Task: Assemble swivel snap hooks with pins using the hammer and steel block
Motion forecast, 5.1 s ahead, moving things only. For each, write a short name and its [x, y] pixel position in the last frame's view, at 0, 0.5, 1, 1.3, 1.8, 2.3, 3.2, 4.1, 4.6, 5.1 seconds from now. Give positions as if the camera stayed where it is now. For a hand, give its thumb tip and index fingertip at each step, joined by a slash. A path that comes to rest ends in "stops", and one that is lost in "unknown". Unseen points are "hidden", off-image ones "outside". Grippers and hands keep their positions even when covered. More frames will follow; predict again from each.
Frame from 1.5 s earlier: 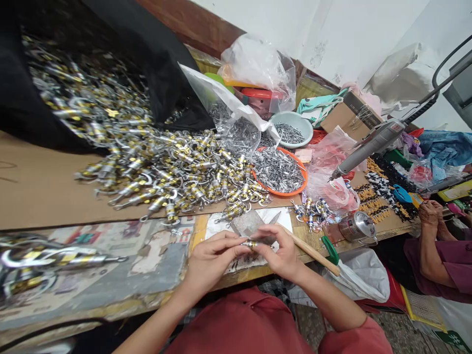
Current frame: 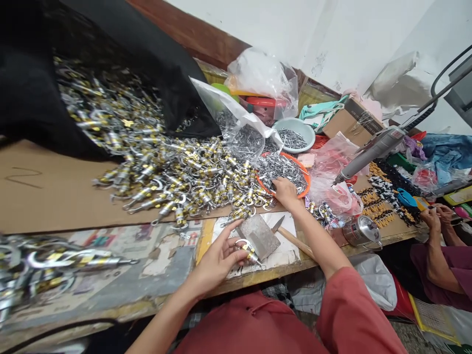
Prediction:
wooden-handled hammer: [296, 242] [296, 242] [296, 242] [295, 240] [294, 254] [293, 258] [305, 253] stops
silver and brass swivel snap hook: [250, 254] [250, 251] [249, 253] [250, 252] [250, 252] [250, 253] [256, 251] [259, 251] [256, 251] [252, 255]
left hand: [251, 247]/[243, 222] [249, 246]/[241, 218] [248, 246]/[242, 218] [248, 247]/[241, 218] [248, 247]/[241, 219] [248, 247]/[242, 219] [251, 248]/[254, 251] [254, 250]/[254, 252] [254, 253]/[255, 249] [253, 252]/[246, 227]
right hand: [278, 188]/[271, 187] [256, 233]/[257, 238] [242, 243]/[239, 240] [286, 231]/[285, 225] [292, 255]/[283, 236] [290, 255]/[281, 237] [283, 187]/[279, 188] [267, 261]/[257, 257] [267, 258]/[255, 257] [281, 192]/[274, 193]

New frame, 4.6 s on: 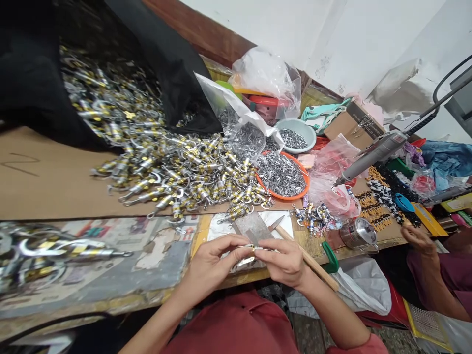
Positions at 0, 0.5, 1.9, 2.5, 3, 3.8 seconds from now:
wooden-handled hammer: [307, 258] [307, 258] [307, 258] [307, 258] [302, 251] [295, 243]
left hand: [250, 250]/[252, 247] [249, 249]/[243, 224] stops
right hand: [263, 257]/[251, 255] [280, 192]/[273, 193] [259, 243]/[250, 244] [262, 244]/[251, 246] [250, 246]/[245, 247] [290, 246]/[288, 233]

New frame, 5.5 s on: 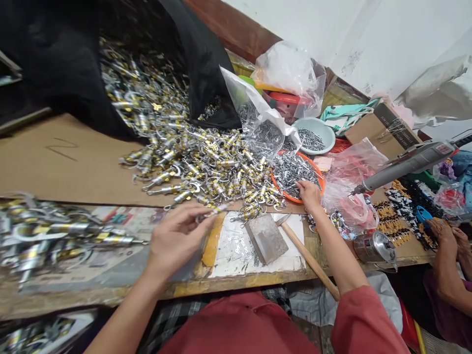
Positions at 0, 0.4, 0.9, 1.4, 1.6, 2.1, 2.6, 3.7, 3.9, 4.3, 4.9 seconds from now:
silver and brass swivel snap hook: [216, 209] [263, 239] [263, 239] [262, 239] [266, 244] [265, 249] [259, 253] stops
left hand: [216, 219]/[215, 213] [257, 237]/[260, 230] [255, 239]/[260, 235] [257, 241]/[262, 239] [260, 240]/[260, 237] [260, 243]/[261, 245] [259, 248]/[253, 220] stops
right hand: [297, 183]/[295, 185] [274, 218]/[272, 219] [268, 237]/[271, 230] [267, 241]/[271, 230] [271, 255]/[265, 250] [275, 256]/[260, 253] [294, 201]/[288, 201] [274, 237]/[263, 235] [271, 235]/[265, 237] [264, 245]/[256, 243] [267, 241]/[260, 241]

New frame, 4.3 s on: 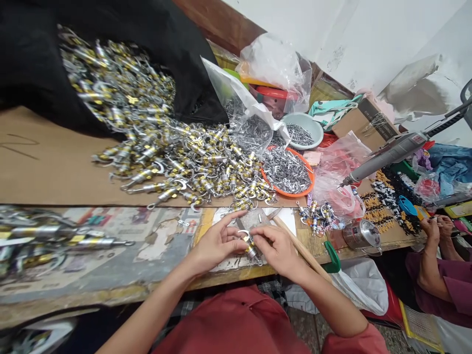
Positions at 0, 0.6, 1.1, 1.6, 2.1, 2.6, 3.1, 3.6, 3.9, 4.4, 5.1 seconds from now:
wooden-handled hammer: [301, 248] [301, 248] [301, 248] [301, 248] [296, 243] [294, 257] [301, 243] [305, 252] stops
left hand: [250, 243]/[246, 213] [250, 243]/[247, 213] [250, 243]/[247, 213] [250, 243]/[247, 213] [251, 244]/[247, 213] [251, 243]/[245, 210] [249, 242]/[248, 229] [248, 240]/[254, 239] [249, 240]/[251, 230] [247, 241]/[251, 225] [250, 245]/[257, 243]
right hand: [256, 237]/[248, 236] [259, 233]/[252, 234] [257, 241]/[248, 241] [253, 237]/[246, 234] [288, 236]/[289, 228] [292, 262]/[278, 241] [295, 241]/[293, 226] [259, 213]/[254, 208] [262, 217]/[255, 216] [259, 231]/[252, 238] [266, 242]/[258, 244]

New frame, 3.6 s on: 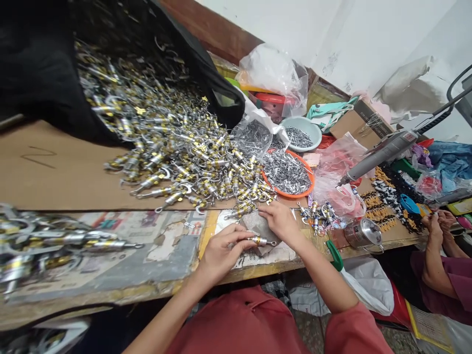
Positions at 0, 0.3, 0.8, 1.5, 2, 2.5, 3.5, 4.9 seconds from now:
silver and brass swivel snap hook: [258, 241] [256, 239] [255, 239] [256, 242] [257, 246] [254, 244] [253, 249] [253, 249]
left hand: [251, 239]/[257, 239] [251, 239]/[254, 230] [250, 241]/[254, 225] [253, 244]/[260, 242] [254, 248]/[256, 249] [255, 252]/[253, 231] [252, 241]/[246, 216] [254, 240]/[247, 218]
right hand: [260, 214]/[255, 210] [264, 218]/[257, 217] [261, 231]/[254, 237] [268, 241]/[261, 242] [268, 258]/[253, 259] [258, 256]/[255, 251] [280, 206]/[274, 205] [295, 252]/[287, 233]

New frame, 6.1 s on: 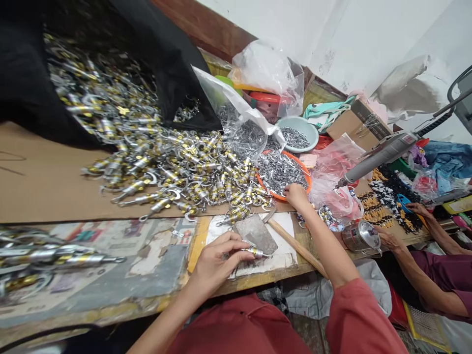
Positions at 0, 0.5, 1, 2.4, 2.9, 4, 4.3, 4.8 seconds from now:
silver and brass swivel snap hook: [254, 253] [256, 254] [255, 252] [252, 252] [249, 251] [248, 259] [249, 258] [244, 253]
left hand: [249, 250]/[252, 250] [249, 252]/[255, 249] [249, 251]/[255, 238] [248, 251]/[250, 254] [250, 256]/[248, 236] [248, 257]/[242, 222] stops
right hand: [286, 193]/[283, 194] [286, 193]/[284, 189] [282, 192]/[281, 184] [262, 268]/[252, 265] [254, 263]/[248, 260] [273, 206]/[269, 205] [258, 250]/[248, 252] [259, 260]/[246, 252]

